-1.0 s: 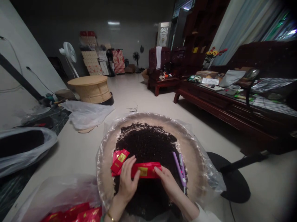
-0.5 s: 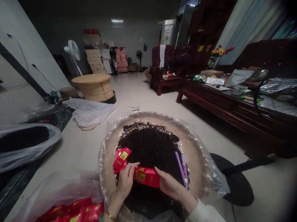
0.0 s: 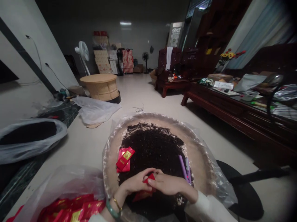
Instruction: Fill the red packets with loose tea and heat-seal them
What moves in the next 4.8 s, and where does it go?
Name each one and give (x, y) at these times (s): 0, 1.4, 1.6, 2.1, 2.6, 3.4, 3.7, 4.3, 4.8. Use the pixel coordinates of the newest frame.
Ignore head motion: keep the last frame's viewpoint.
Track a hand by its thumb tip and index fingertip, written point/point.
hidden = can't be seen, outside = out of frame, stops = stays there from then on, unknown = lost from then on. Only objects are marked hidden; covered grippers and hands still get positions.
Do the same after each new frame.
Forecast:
red foil tea packet: (146, 186) (127, 171) (133, 167) (147, 159) (149, 158) (148, 157) (146, 158) (136, 159) (135, 161)
handful of dark loose tea: hidden hidden hidden (165, 149) (166, 149) (155, 154) (150, 155) hidden hidden
left hand: (152, 194)/(157, 170) (130, 167)/(131, 162) (137, 166)/(136, 159) (152, 165)/(146, 154) (154, 164)/(148, 153) (154, 162)/(147, 151) (152, 160)/(146, 151) (141, 159)/(135, 151) (140, 163)/(135, 154)
right hand: (146, 179)/(150, 194) (142, 180)/(140, 174) (148, 163)/(147, 162) (166, 141)/(164, 142) (174, 140)/(163, 139) (169, 142)/(157, 139) (155, 154)/(151, 153) (151, 143)/(155, 133) (142, 133)/(145, 127)

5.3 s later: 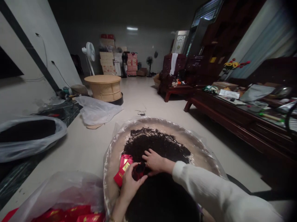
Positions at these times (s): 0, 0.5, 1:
right hand: (147, 176)/(142, 166) (168, 185)/(167, 154) (145, 188)/(144, 182)

